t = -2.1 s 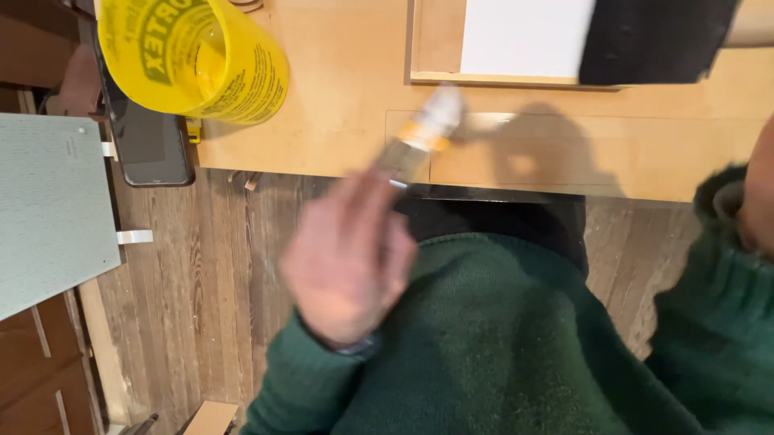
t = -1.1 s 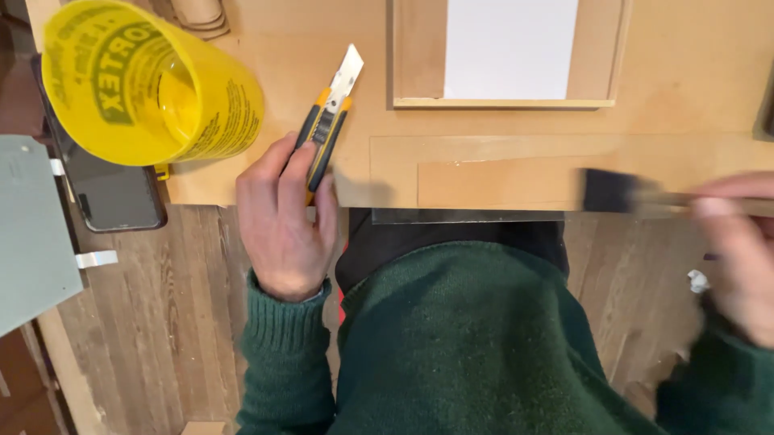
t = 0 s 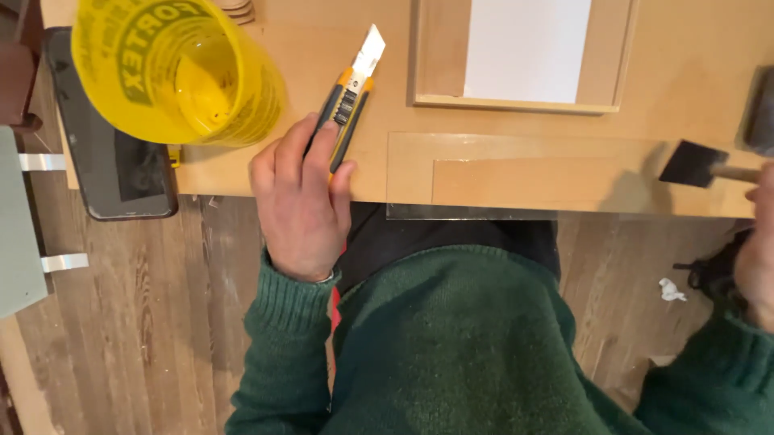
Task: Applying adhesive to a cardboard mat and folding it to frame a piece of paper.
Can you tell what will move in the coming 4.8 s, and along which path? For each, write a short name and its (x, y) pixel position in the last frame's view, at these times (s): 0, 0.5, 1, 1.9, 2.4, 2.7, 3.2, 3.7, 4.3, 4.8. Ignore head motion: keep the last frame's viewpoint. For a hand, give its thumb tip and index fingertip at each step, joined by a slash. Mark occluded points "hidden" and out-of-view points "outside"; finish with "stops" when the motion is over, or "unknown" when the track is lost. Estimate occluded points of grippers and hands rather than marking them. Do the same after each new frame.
black foam brush with wooden handle: (732, 173) (281, 125) (139, 101) (130, 121) stops
brown paper tape strip: (535, 182) hidden hidden (513, 195) (520, 198) (522, 200) (548, 191) (540, 105) stops
left hand: (349, 164)/(330, 124) (344, 164)/(330, 127) (328, 169)/(308, 151) (365, 185)/(354, 175) (372, 191)/(361, 174) (376, 209)/(384, 191) (465, 224)/(455, 204) (432, 94)/(415, 91) (430, 88)/(415, 87) (427, 89)/(412, 89)
right hand: (740, 192)/(734, 186) (319, 195)/(282, 190) (284, 207)/(251, 122) (703, 180)/(621, 197) (647, 225)/(637, 206) (632, 221)/(623, 200) (657, 197)/(679, 176) (636, 105)/(634, 110) (640, 99)/(641, 103) (636, 99)/(643, 102)

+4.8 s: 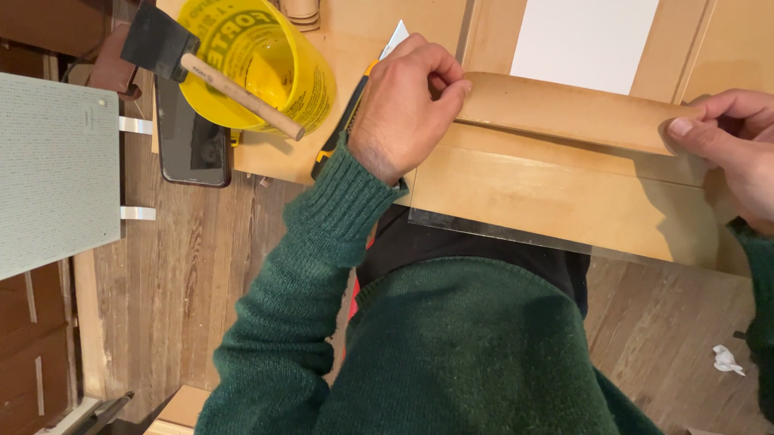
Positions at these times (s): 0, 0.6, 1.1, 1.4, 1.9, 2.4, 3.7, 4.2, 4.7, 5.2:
brown paper tape strip: (571, 114) (569, 113) (566, 109) (566, 111) (570, 111) (570, 112) (568, 114) (558, 112) (561, 114) (555, 115)
left hand: (462, 84)/(449, 83) (460, 85)/(450, 81) (457, 88)/(455, 74) (451, 91)/(453, 72) (461, 100)/(463, 76) (451, 88)/(460, 62) (476, 139)/(471, 85) (575, 253)/(555, 148) (556, 243)/(550, 148) (559, 241)/(543, 149)

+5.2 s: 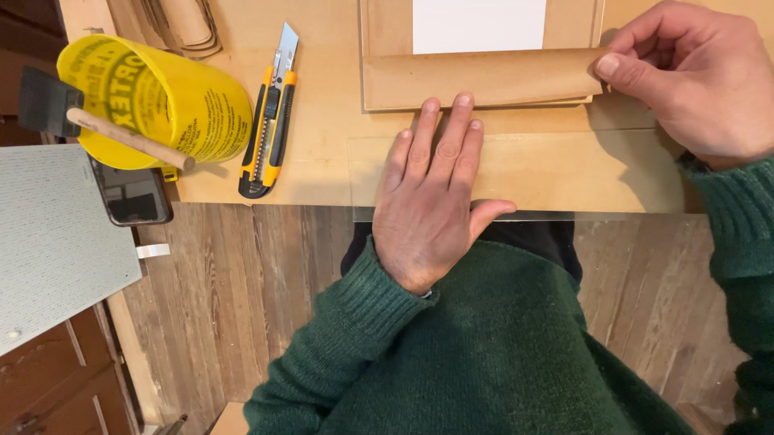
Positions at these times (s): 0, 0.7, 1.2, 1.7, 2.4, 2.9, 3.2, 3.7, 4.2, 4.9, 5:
brown paper tape strip: (484, 80) (485, 80) (499, 74) (507, 64) (470, 62) stops
left hand: (516, 210)/(471, 120) (560, 213)/(512, 120) (596, 218)/(564, 128) (608, 315)/(576, 285) (432, 230)/(408, 235) (434, 231)/(408, 243) (438, 230)/(414, 239) (434, 230)/(413, 237) (436, 231)/(417, 236) (436, 230)/(409, 236) (436, 230)/(409, 235)
right hand: (606, 62)/(610, 54) (614, 55)/(613, 51) (609, 85)/(611, 52) (572, 104)/(607, 54) (599, 40)/(641, 24) (586, 120)/(646, 33) (469, 110)/(508, 32) (354, 16)/outside (333, 123)/(363, 54) (586, 109)/(657, 33) (586, 77)/(652, 24)

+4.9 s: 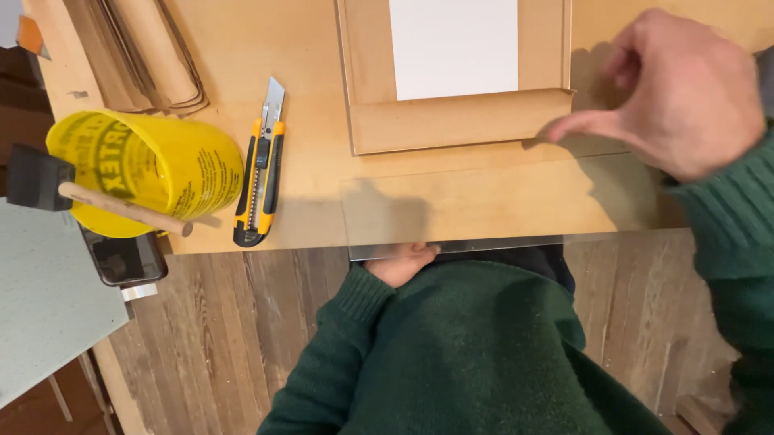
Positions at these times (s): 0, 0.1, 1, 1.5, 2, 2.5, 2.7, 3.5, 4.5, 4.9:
left hand: (437, 249)/(411, 257) (437, 249)/(411, 256) (434, 249)/(430, 249) (433, 252)/(416, 257) (433, 253)/(425, 253) (435, 250)/(430, 246) (435, 251)/(422, 252) (433, 250)/(427, 252) (438, 251)/(416, 259) (438, 252)/(414, 257)
right hand: (573, 131)/(632, 62) (571, 102)/(627, 53) (555, 120)/(604, 83) (572, 86)/(599, 69) (560, 110)/(596, 78) (560, 112)/(597, 80) (569, 112)/(600, 78) (566, 90)/(591, 69) (553, 146)/(559, 127) (449, 142)/(461, 128)

